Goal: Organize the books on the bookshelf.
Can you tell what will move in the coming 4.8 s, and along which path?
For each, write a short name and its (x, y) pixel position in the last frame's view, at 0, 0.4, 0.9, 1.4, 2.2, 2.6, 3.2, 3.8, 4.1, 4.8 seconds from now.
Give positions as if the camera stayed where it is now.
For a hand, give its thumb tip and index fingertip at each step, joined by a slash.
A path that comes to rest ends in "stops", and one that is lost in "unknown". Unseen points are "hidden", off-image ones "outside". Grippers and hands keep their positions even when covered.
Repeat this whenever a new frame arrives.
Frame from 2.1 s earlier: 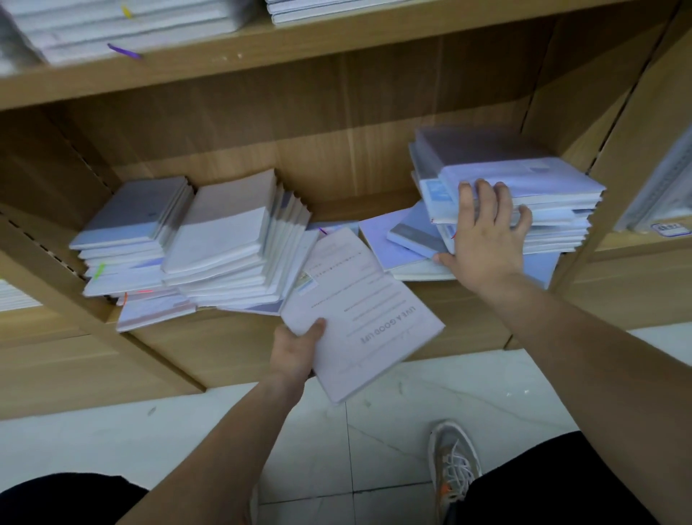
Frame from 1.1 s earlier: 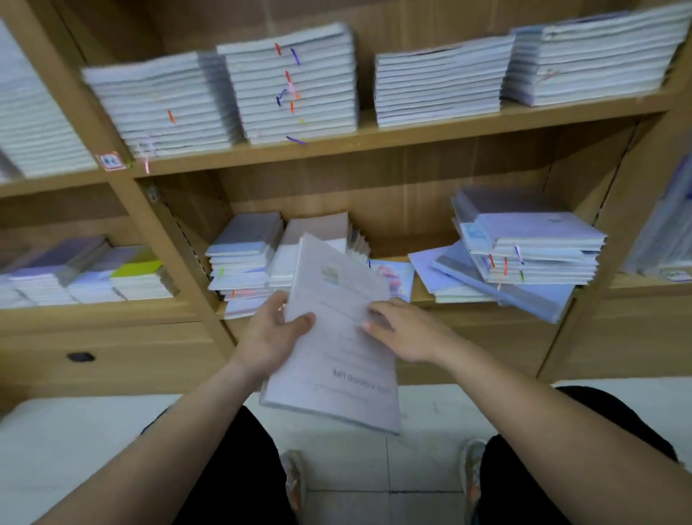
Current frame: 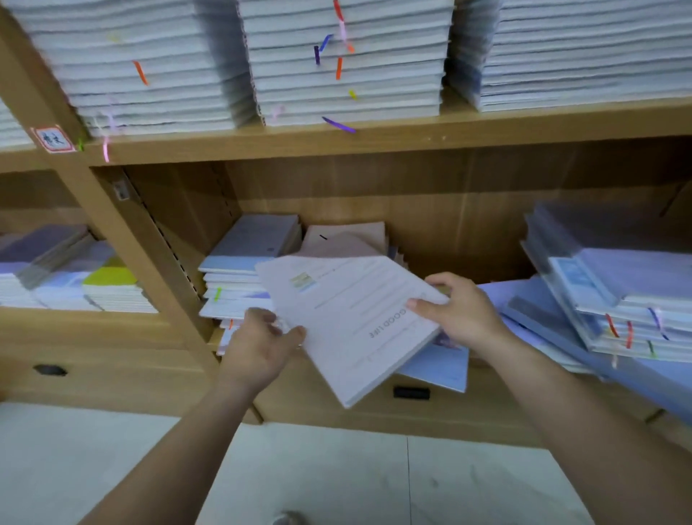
white notebook with small picture and text: (351, 312) (363, 309) (378, 288) (378, 279) (405, 296) (400, 297) (420, 312) (662, 261) outside outside
left hand: (302, 325)/(276, 321) (351, 333)/(330, 296) (357, 313)/(349, 292) (328, 306)/(310, 290) (354, 302)/(327, 275) (358, 312)/(311, 305) (379, 325)/(360, 323) (597, 267)/(560, 254) (605, 244)/(575, 244) (641, 285)/(609, 245)
right hand: (406, 302)/(420, 282) (422, 325)/(470, 283) (446, 279)/(483, 256) (439, 295)/(444, 273) (472, 285)/(495, 251) (414, 309)/(441, 272) (472, 302)/(469, 273) outside outside outside

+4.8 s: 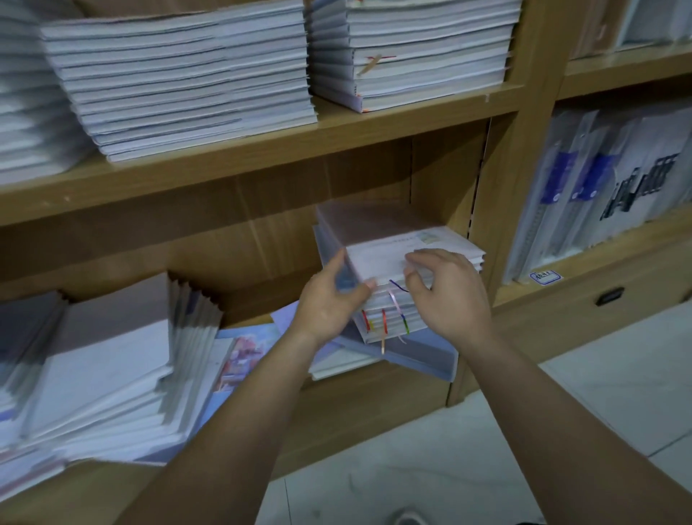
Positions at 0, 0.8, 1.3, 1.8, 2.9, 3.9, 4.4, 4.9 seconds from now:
blue notebook with gray spine: (405, 349) (396, 345) (405, 361) (402, 367) (423, 392) (239, 417) (126, 330) (156, 367)
left hand: (372, 279)/(351, 247) (376, 336)/(355, 343) (374, 331)/(348, 339) (372, 328)/(353, 329) (360, 389)/(349, 369) (131, 462)/(135, 426) (41, 431)/(36, 392) (82, 425)/(68, 384)
right hand: (411, 268)/(408, 256) (433, 350)/(440, 368) (429, 392)/(436, 416) (432, 365)/(438, 361) (495, 392)/(492, 392) (321, 389)/(313, 374) (167, 303)/(164, 299) (185, 361)/(249, 311)

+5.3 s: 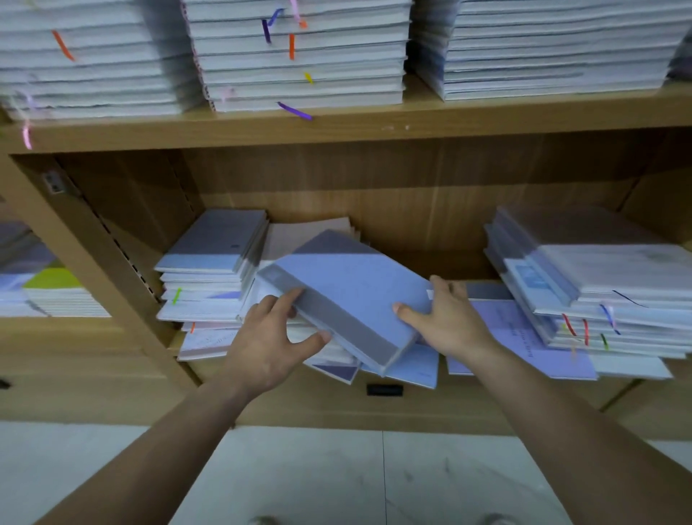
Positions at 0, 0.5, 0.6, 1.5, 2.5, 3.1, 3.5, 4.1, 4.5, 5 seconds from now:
blue notebook with gray spine: (348, 298) (334, 296) (324, 292) (301, 253) (314, 255) stops
thin purple notebook: (519, 340) (519, 340) (519, 340) (519, 340) (511, 346) (507, 384) (424, 363) (269, 286) (249, 243) (230, 236)
left hand: (325, 327)/(300, 283) (310, 326)/(283, 284) (293, 315)/(265, 279) (260, 290)/(244, 271) (490, 327)/(465, 291) (478, 358)/(454, 354) (401, 342)/(386, 345) (206, 313)/(202, 317) (150, 326)/(162, 321) (179, 356)/(174, 342)
right hand: (393, 304)/(423, 285) (373, 302)/(378, 305) (366, 289)/(372, 293) (318, 287)/(344, 257) (567, 321)/(606, 266) (573, 320)/(599, 264) (545, 299)/(555, 271) (295, 320)/(307, 313) (256, 250)/(262, 247) (211, 266)/(235, 260)

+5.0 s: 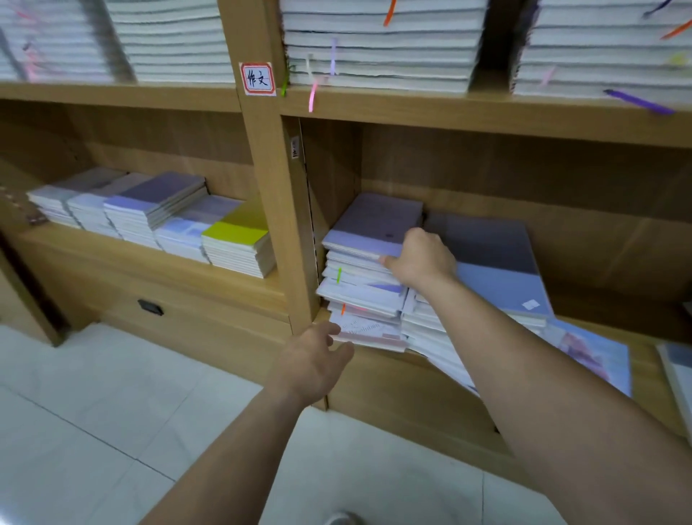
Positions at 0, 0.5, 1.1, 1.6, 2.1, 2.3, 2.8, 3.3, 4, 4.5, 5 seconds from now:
thin purple notebook: (375, 225) (361, 219) stops
pale gray notebook with dark spine: (679, 379) (679, 379) (679, 379) outside outside outside outside outside outside outside outside
left hand: (350, 338)/(337, 321) (498, 377)/(487, 355) outside/(685, 420) outside/(688, 340) outside outside outside outside outside outside outside/(663, 480)
right hand: (382, 254)/(407, 253) (577, 342)/(577, 328) outside outside outside outside outside outside outside outside outside

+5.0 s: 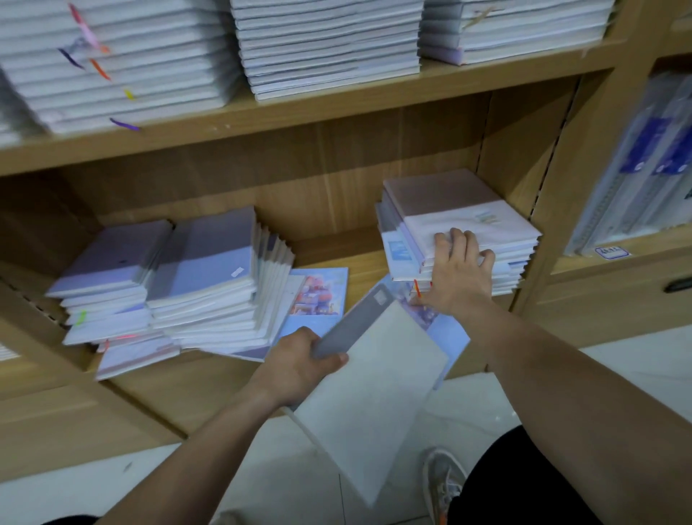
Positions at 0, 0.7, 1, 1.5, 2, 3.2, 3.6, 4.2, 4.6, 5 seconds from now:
pale gray notebook with dark spine: (365, 388) (258, 325) (236, 294) (216, 247) (203, 257) (200, 245) stops
light blue illustrated notebook: (432, 323) (432, 323) (432, 323) (432, 323) (432, 323) (432, 323) (432, 323) (432, 323) (413, 328) (409, 329)
left hand: (345, 351)/(321, 351) (212, 316)/(190, 326) (178, 300)/(157, 309) (140, 301)/(145, 299) (152, 309)/(137, 295) (300, 334)/(295, 313) (376, 315)/(356, 296) (381, 361)/(367, 349) (410, 346)/(393, 350) (401, 341)/(387, 343)
right hand: (410, 297)/(443, 235) (307, 314)/(337, 333) (257, 309)/(286, 289) (250, 243)/(246, 238) (212, 292)/(233, 251) (393, 278)/(404, 250) (442, 300)/(468, 226) (432, 293)/(456, 228) (433, 297)/(453, 231) (428, 297)/(447, 231)

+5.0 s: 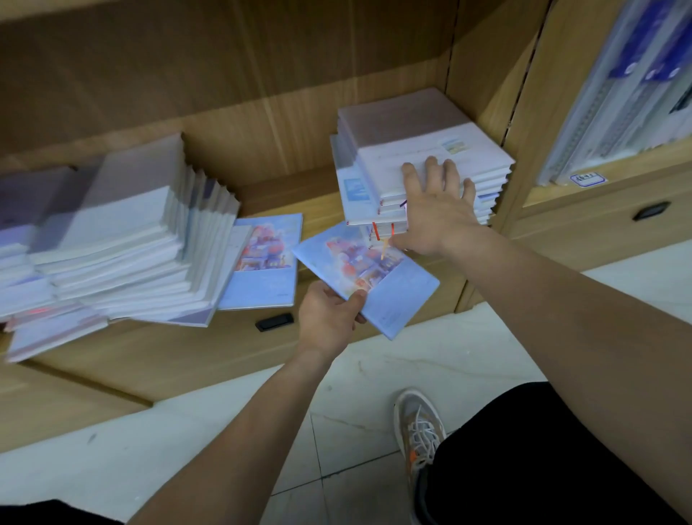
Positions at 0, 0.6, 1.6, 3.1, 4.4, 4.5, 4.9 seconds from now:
light blue illustrated notebook: (367, 277) (165, 271) (163, 274) (88, 254) outside outside outside
light blue illustrated notebook: (263, 260) (263, 260) (279, 261) (111, 269) outside outside outside
left hand: (359, 292)/(345, 295) (143, 277)/(138, 273) (126, 266)/(126, 255) (57, 282)/(67, 258) outside outside (76, 348)/(81, 329)
right hand: (389, 240)/(409, 161) (301, 249)/(311, 218) (308, 265)/(327, 269) (149, 256)/(166, 248) outside outside (223, 264)/(225, 270)

